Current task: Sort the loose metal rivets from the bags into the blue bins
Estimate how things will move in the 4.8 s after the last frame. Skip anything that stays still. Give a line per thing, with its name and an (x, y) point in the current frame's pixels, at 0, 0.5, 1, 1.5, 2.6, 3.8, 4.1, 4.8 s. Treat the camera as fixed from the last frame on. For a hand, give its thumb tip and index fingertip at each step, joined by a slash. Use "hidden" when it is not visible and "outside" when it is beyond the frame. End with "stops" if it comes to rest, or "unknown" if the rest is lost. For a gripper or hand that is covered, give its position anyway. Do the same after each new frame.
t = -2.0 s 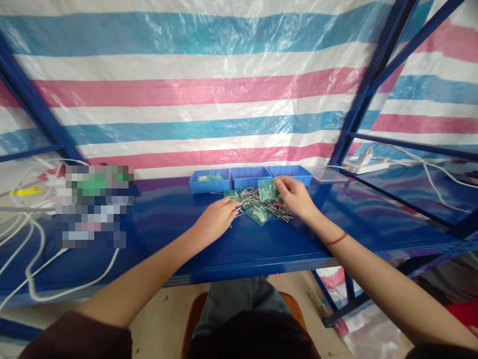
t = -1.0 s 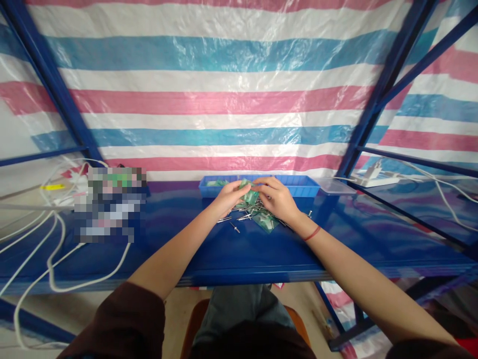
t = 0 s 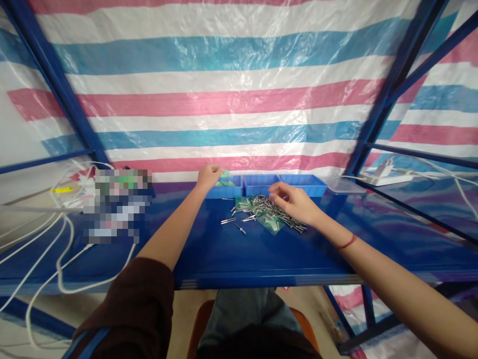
small green plastic bag: (271, 222) (265, 218) (257, 192) (257, 191) hidden hidden hidden hidden
small green plastic bag: (243, 203) (243, 203) (243, 203) (243, 203) (243, 203) (247, 200) (254, 188) (245, 185)
left hand: (224, 171)/(223, 171) (232, 182)/(232, 181) (260, 196)/(258, 197) (254, 182)/(257, 192) (214, 179)/(218, 178) (241, 192)/(242, 192) (246, 185)/(246, 186) (251, 187)/(251, 184)
right hand: (271, 197)/(269, 195) (271, 225)/(275, 226) (264, 190)/(261, 194) (267, 191)/(258, 192) (268, 187)/(269, 179) (254, 208)/(255, 205) (255, 194)/(259, 191) (264, 183)/(260, 181)

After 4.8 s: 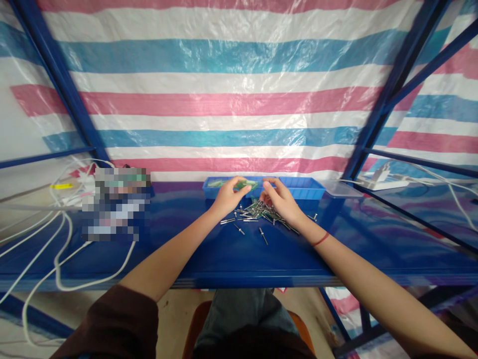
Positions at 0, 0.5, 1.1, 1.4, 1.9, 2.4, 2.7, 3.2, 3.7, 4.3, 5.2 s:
small green plastic bag: hidden hidden hidden hidden (255, 196) (258, 187) (256, 187) (257, 189) (229, 181) hidden hidden
small green plastic bag: hidden hidden hidden hidden (250, 211) (250, 211) (250, 211) (250, 211) (250, 211) (251, 210) (252, 191)
left hand: (251, 188)/(251, 185) (248, 183)/(251, 181) (241, 187)/(240, 183) (251, 199)/(254, 197) (250, 194)/(252, 193) (253, 182)/(255, 185) (257, 190)/(255, 189) (249, 190)/(258, 185) (230, 180)/(230, 179) (253, 207)/(248, 209) (248, 181)/(252, 192)
right hand: (263, 184)/(260, 182) (263, 186)/(266, 175) (258, 215)/(255, 202) (257, 217)/(251, 208) (265, 206)/(261, 203) (265, 189)/(264, 190) (267, 187)/(261, 184) (264, 185)/(264, 183) (274, 209)/(273, 211) (262, 231)/(262, 234) (260, 190)/(254, 189)

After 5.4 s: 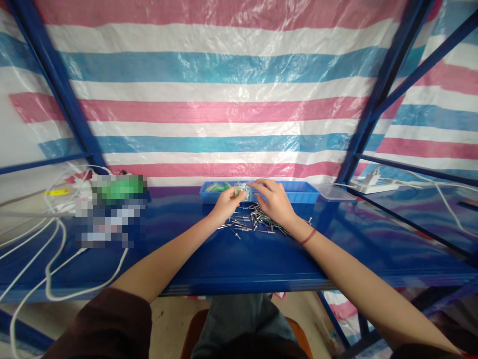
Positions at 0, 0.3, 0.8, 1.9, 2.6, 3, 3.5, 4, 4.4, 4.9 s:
small green plastic bag: (243, 192) (250, 198) (227, 186) hidden hidden hidden hidden hidden hidden hidden
small green plastic bag: (285, 212) (285, 212) (285, 212) (284, 206) (258, 202) (252, 201) (236, 179) (225, 187) hidden hidden
left hand: (247, 193)/(246, 195) (247, 202)/(254, 197) (224, 182)/(225, 177) (229, 197)/(230, 185) (249, 192)/(256, 196) (251, 200)/(256, 199) (230, 180)/(234, 178) (218, 186)/(217, 181) (255, 219)/(259, 204) (265, 231)/(270, 219)
right hand: (256, 194)/(250, 186) (255, 191)/(254, 190) (268, 183)/(270, 177) (282, 205)/(277, 201) (252, 203)/(250, 199) (255, 190)/(254, 199) (257, 192)/(257, 181) (268, 192)/(264, 187) (282, 203)/(278, 205) (280, 195)/(278, 196)

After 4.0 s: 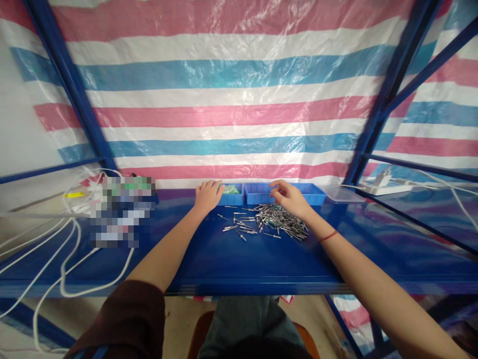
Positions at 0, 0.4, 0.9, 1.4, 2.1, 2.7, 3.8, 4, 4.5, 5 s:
small green plastic bag: hidden hidden (278, 202) (256, 205) (265, 190) (238, 183) hidden hidden hidden hidden
small green plastic bag: hidden hidden hidden hidden hidden hidden hidden hidden (267, 213) (263, 200)
left hand: (223, 188)/(222, 183) (260, 221)/(263, 205) (270, 233)/(275, 221) (260, 204)/(257, 200) (262, 205)/(260, 197) (238, 188)/(239, 186) (262, 218)/(264, 213) (266, 225)/(270, 217) (263, 218)/(264, 208) (259, 204)/(256, 205)
right hand: (273, 194)/(269, 188) (287, 204)/(283, 207) (285, 197)/(283, 197) (262, 194)/(264, 194) (266, 191)/(266, 188) (247, 185)/(242, 182) (277, 229)/(274, 219) (274, 225)/(270, 216) (273, 213)/(268, 207) (264, 207)/(265, 206)

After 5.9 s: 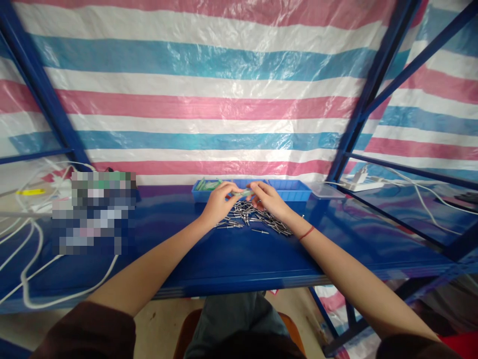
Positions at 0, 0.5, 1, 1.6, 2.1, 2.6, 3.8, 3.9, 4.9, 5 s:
small green plastic bag: (245, 192) (213, 185) hidden hidden hidden hidden hidden hidden hidden hidden
left hand: (239, 195)/(243, 193) (205, 185)/(206, 182) (231, 208)/(229, 189) (242, 230)/(234, 202) (251, 222)/(249, 205) (256, 223)/(243, 201) (266, 221)/(261, 206) (266, 222)/(261, 207) (263, 217)/(245, 189) (261, 216)/(251, 193)
right hand: (250, 186)/(247, 187) (219, 178)/(221, 179) (262, 204)/(259, 191) (269, 235)/(266, 201) (251, 218)/(247, 212) (275, 203)/(270, 200) (270, 208)/(270, 207) (265, 215)/(268, 215) (248, 191)/(252, 205) (251, 192)/(255, 206)

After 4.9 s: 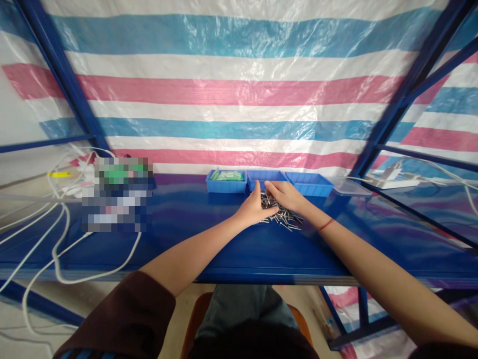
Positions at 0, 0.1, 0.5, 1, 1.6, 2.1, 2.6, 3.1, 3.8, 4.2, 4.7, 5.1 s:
single metal rivet: hidden hidden hidden hidden hidden hidden (275, 193) (275, 188) (297, 168) (278, 171) hidden hidden
left hand: (279, 210)/(261, 180) (278, 209)/(266, 184) (286, 222)/(279, 193) (286, 220)/(280, 199) (275, 199)/(272, 194) (277, 203)/(274, 193) (273, 199)/(273, 193) (272, 191)/(273, 189) (268, 196)/(272, 196) (253, 230)/(256, 224) (252, 233)/(254, 234) (258, 238)/(260, 230)
right hand: (265, 182)/(268, 197) (268, 183)/(271, 198) (288, 224)/(285, 202) (288, 210)/(285, 209) (273, 199)/(267, 197) (274, 198)/(271, 197) (272, 197)/(272, 197) (274, 192)/(272, 191) (297, 170)/(297, 172) (279, 175)/(278, 173) (282, 185)/(276, 183) (294, 183)/(290, 176)

